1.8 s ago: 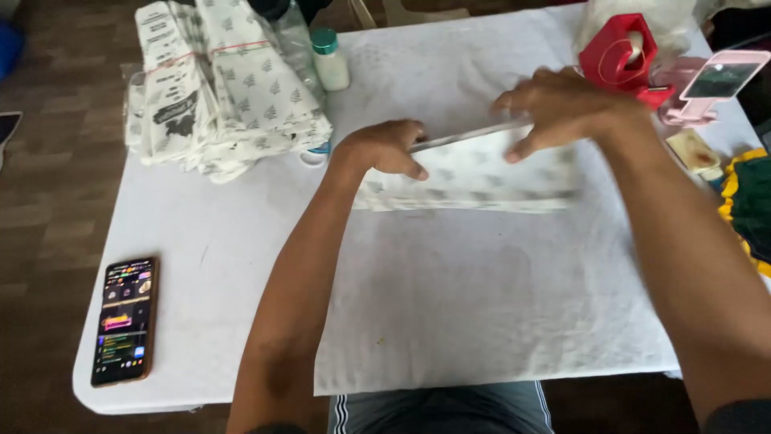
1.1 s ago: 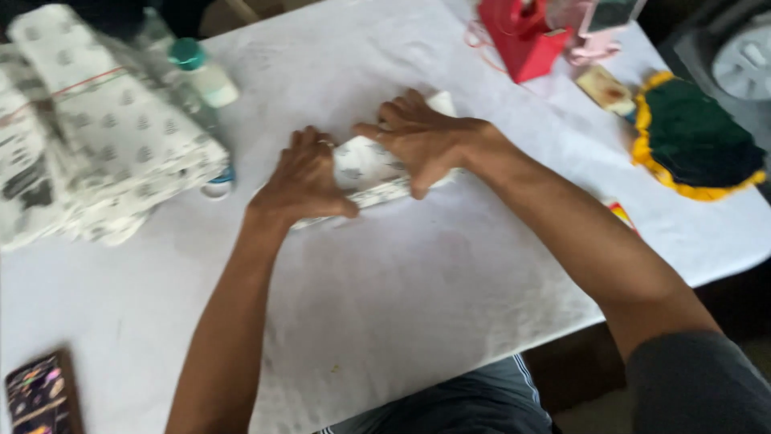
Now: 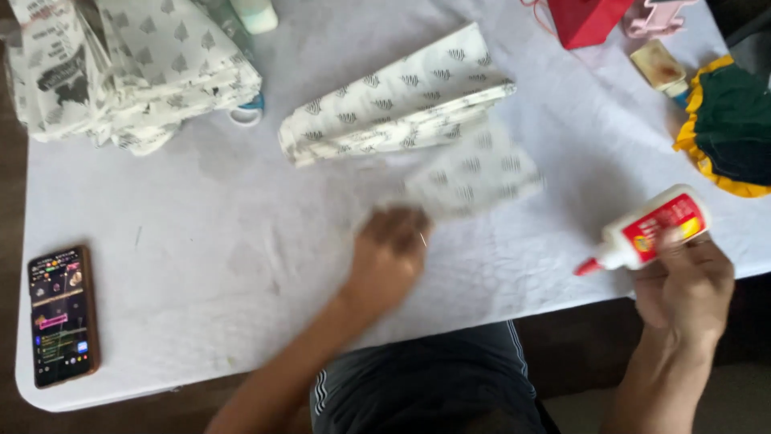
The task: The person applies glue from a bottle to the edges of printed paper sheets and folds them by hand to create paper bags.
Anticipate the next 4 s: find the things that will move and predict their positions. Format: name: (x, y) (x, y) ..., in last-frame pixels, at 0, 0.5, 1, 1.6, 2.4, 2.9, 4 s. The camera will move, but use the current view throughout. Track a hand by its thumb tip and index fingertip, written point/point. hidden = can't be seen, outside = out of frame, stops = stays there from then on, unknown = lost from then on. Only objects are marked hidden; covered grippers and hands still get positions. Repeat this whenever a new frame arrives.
white glue bottle with red nozzle: (653, 229) (664, 236) (618, 223) (628, 207) (533, 233) (438, 263) (617, 240)
tapered printed paper bag: (458, 183) (444, 229) (448, 225) (449, 226) (437, 229) (441, 220) (444, 233)
left hand: (423, 227)/(427, 226) (436, 266)/(430, 260) (425, 251)/(425, 253) (419, 247)/(423, 250) (416, 231)/(415, 241) (420, 227)/(410, 240) (436, 291)/(440, 264)
right hand: (666, 229)/(667, 211) (667, 241)/(692, 239) (614, 231)/(654, 224) (625, 211)/(664, 212) (533, 240)/(563, 227) (441, 275)/(467, 246) (633, 234)/(626, 204)

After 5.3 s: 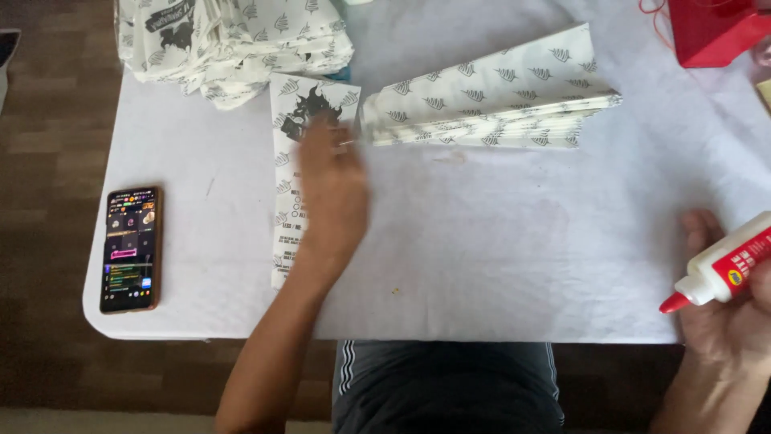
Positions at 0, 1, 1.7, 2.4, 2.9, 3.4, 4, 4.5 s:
white glue bottle with red nozzle: (737, 263) outside outside outside outside (747, 240) stops
tapered printed paper bag: hidden (536, 214) (536, 214) (537, 211) (537, 215) (536, 214) (520, 230) (525, 232)
left hand: (349, 150)/(332, 112) (483, 247)/(495, 234) (485, 244)/(482, 249) (479, 230)/(472, 247) (487, 258)/(477, 239) (493, 248)/(490, 245) (499, 238)/(483, 250) (484, 235)/(486, 240)
right hand: (761, 265)/(753, 220) outside outside outside outside (763, 229)/outside (589, 249)/(594, 248) (630, 246)/(699, 185)

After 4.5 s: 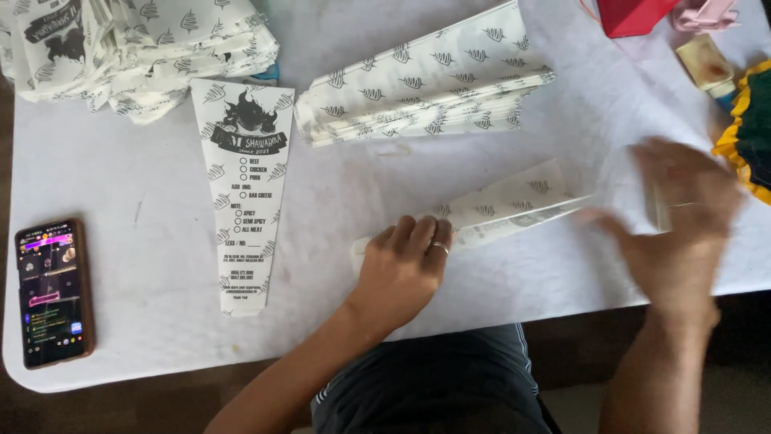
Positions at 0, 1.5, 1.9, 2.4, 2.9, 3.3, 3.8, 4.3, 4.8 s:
white glue bottle with red nozzle: (666, 199) (707, 206) (658, 204) (699, 208) (650, 209) (652, 211) (538, 237) (468, 250) (576, 272)
tapered printed paper bag: (476, 217) (488, 208) (484, 211) (485, 209) (489, 209) (488, 210) (484, 208) (480, 210) (483, 218)
left hand: (435, 224)/(438, 229) (441, 224)/(432, 232) (443, 223)/(434, 215) (443, 227)/(424, 245) (444, 224)/(425, 240) (443, 226)/(426, 243) (449, 210)/(425, 228) (444, 213)/(442, 209) (458, 298)/(459, 255)
right hand: (576, 218)/(633, 152) (696, 212)/(709, 220) (648, 212)/(674, 250) (686, 214)/(707, 209) (644, 216)/(660, 229) (639, 218)/(665, 260) (527, 253)/(550, 240) (457, 271)/(476, 250) (597, 259)/(565, 233)

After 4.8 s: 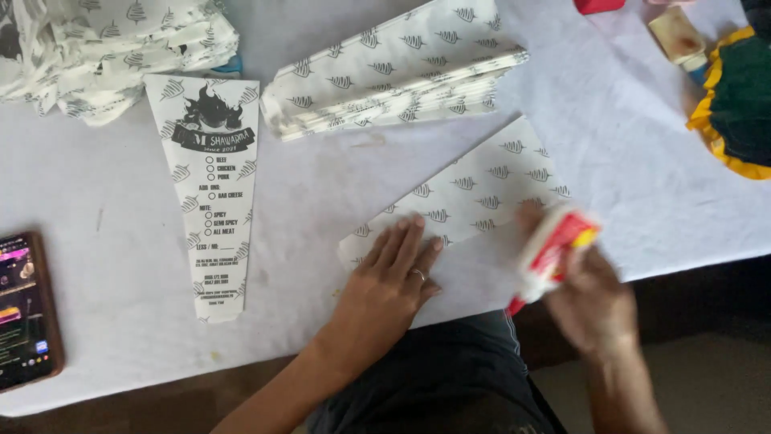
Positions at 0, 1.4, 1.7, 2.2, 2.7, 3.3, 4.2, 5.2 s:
white glue bottle with red nozzle: (555, 251) (650, 202) (653, 198) (651, 197) (700, 189) (693, 198) (682, 192) (689, 191)
tapered printed paper bag: (458, 203) (198, 215) (198, 222) stops
tapered printed paper bag: hidden hidden (401, 56) (420, 100) (466, 194) (467, 193) (459, 194) (473, 198)
left hand: (439, 285)/(438, 242) (283, 210)/(171, 225) (387, 110)/(369, 63) (409, 137)/(381, 147) (409, 226)/(425, 220) (463, 234)/(455, 199) (440, 219)/(450, 208) (465, 245)/(448, 237)
right hand: (574, 236)/(543, 212) (671, 204)/(673, 160) (669, 204)/(662, 167) (670, 203)/(662, 161) (719, 206)/(707, 171) (719, 197)/(699, 185) (706, 189)/(691, 200) (711, 191)/(700, 196)

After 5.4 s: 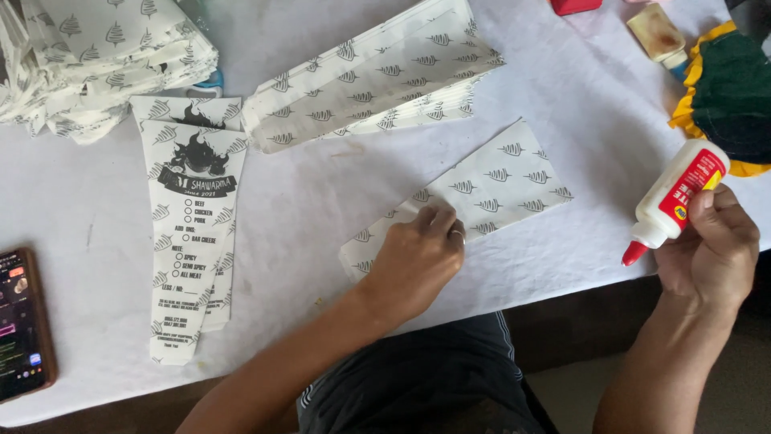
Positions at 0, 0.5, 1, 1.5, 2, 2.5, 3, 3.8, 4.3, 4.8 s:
white glue bottle with red nozzle: (681, 192) (680, 192) (691, 187) (684, 188) (618, 195) (677, 190) (661, 189) (452, 251) (698, 196) (656, 185)
left hand: (419, 240)/(443, 236) (411, 243)/(433, 249) (460, 235)/(444, 233) (440, 229)/(444, 239) (442, 219)/(438, 224) (433, 209)/(432, 220) (434, 208)/(432, 219) (435, 197)/(432, 199) (434, 205)/(436, 217) (451, 242)/(447, 231)
right hand: (701, 192)/(693, 196) (699, 195)/(691, 200) (705, 199)/(695, 187) (682, 201)/(685, 177) (605, 208)/(637, 207) (658, 194)/(699, 210) (647, 193)/(689, 194) (449, 272)/(478, 247) (691, 196)/(714, 207) (650, 191)/(676, 167)

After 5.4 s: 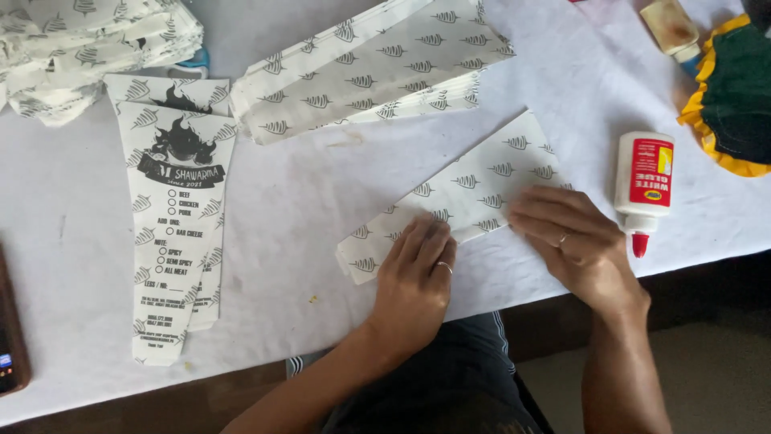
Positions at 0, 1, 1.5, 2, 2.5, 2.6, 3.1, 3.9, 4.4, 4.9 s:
tapered printed paper bag: (458, 200) (460, 203) (460, 201) (464, 200) (454, 207) (452, 207) (447, 208) (400, 194) stops
left hand: (445, 244)/(446, 248) (444, 249)/(430, 270) (439, 253)/(438, 256) (442, 288)/(452, 252) (403, 287)/(398, 278) (418, 264)/(411, 252) (404, 232)/(392, 207) (338, 197)/(347, 181) (424, 227)/(424, 231) (424, 231)/(426, 229)
right hand: (515, 229)/(510, 222) (507, 223)/(504, 217) (506, 215)/(501, 217) (477, 281)/(492, 211) (550, 217)/(554, 194) (527, 216)/(529, 194) (519, 216)/(519, 190) (544, 213)/(546, 212) (496, 218)/(486, 226) (492, 223)/(490, 229)

